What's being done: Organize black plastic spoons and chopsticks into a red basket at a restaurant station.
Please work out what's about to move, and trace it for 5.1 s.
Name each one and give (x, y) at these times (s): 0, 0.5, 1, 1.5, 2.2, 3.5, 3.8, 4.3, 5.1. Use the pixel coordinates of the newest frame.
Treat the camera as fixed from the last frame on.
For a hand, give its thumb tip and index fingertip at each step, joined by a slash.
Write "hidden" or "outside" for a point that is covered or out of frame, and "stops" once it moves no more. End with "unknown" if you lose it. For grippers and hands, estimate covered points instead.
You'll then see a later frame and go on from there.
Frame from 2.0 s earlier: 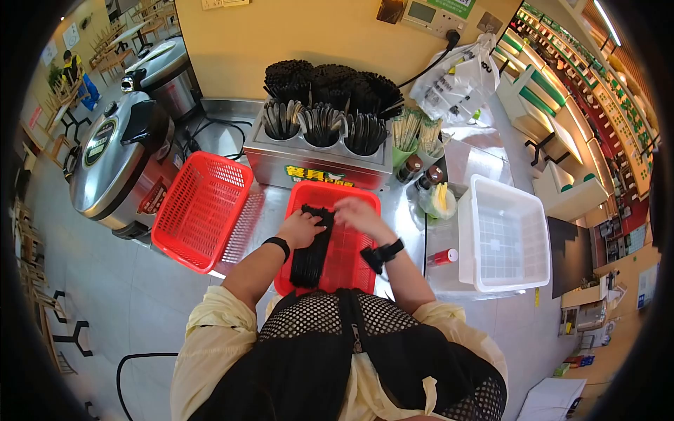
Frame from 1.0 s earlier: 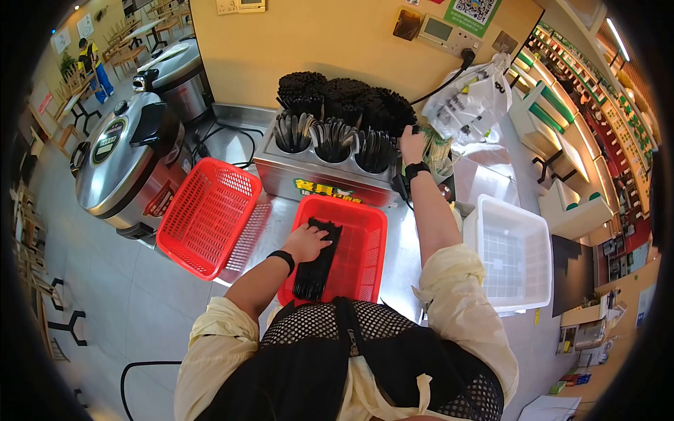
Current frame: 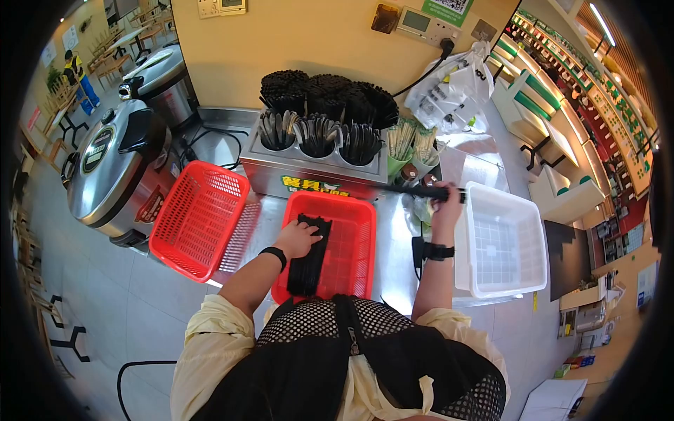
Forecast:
bunch of black chopsticks: (421, 192) (341, 254) (325, 256) hidden hidden hidden hidden hidden hidden
bunch of black chopsticks: hidden hidden hidden hidden hidden (381, 123) (389, 123) (393, 127) (403, 147)
right hand: (437, 189)/(428, 190) (345, 229)/(342, 238) (325, 234)/(327, 238) (324, 236)/(332, 236) (324, 243)/(322, 241) (385, 117)/(383, 132) (391, 120)/(392, 130) (402, 121)/(399, 124) (416, 149)/(410, 148)

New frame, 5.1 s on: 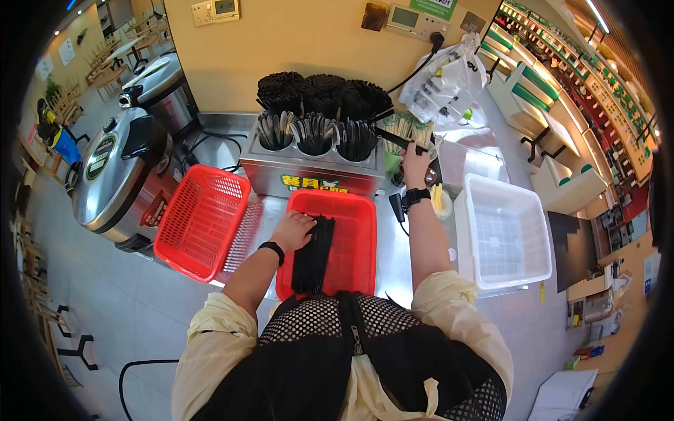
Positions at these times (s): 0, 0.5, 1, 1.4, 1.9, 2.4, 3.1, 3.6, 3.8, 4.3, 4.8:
bunch of black chopsticks: (399, 141) (399, 141) (397, 138) (406, 138) (373, 221) (331, 258) hidden hidden hidden hidden hidden
right hand: (412, 142)/(406, 142) (411, 143)/(404, 149) (407, 136)/(403, 142) (424, 141)/(420, 138) (405, 194)/(394, 202) (333, 232)/(338, 241) (334, 243)/(341, 230) (335, 242)/(341, 232) (342, 202)/(348, 210) (370, 120)/(389, 124) (384, 105)/(384, 116)

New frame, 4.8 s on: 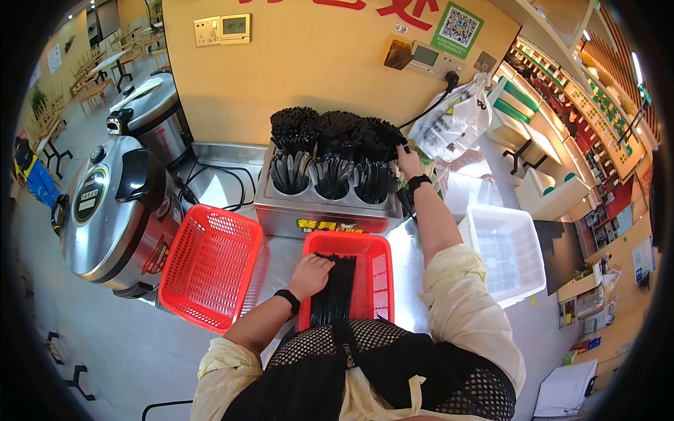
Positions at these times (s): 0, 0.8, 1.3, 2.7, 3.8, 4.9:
bunch of black chopsticks: (394, 152) (410, 172) (415, 181) (440, 195) (352, 293) hidden
right hand: (398, 144)/(396, 154) (423, 170)/(415, 180) (431, 182)/(421, 192) (473, 209)/(464, 213) (352, 265)/(356, 271) (397, 147)/(400, 155)

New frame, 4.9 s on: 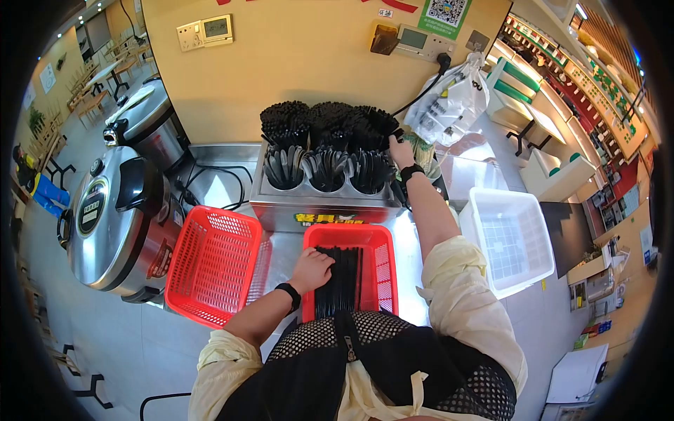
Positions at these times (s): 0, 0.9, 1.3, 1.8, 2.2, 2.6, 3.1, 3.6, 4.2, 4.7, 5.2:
bunch of black chopsticks: (388, 140) (407, 166) (409, 179) (408, 161) (402, 169) (402, 174) stops
right hand: (392, 133)/(397, 141) (419, 168)/(415, 172) (422, 181)/(419, 183) (418, 153)/(413, 148) (409, 160)/(402, 164) (410, 166)/(402, 169) stops

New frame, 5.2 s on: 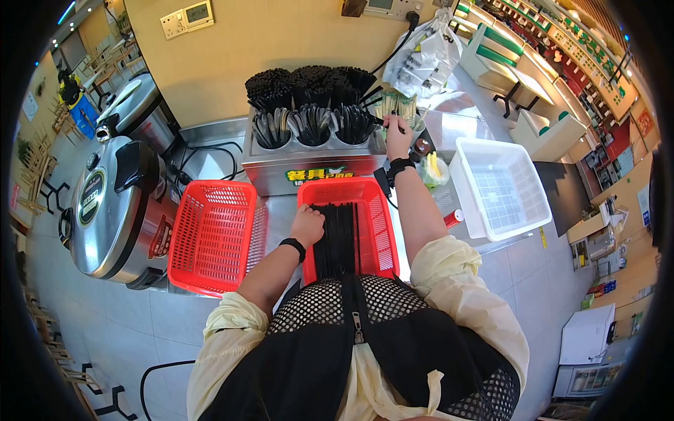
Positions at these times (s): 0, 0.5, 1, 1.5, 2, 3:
bunch of black chopsticks: (382, 122) (382, 123) (382, 119) (414, 149) (359, 235) hidden
right hand: (393, 116)/(384, 118) (392, 116)/(385, 119) (395, 107)/(385, 109) (422, 122)/(414, 129) (355, 213)/(358, 213) (351, 224)/(357, 214)

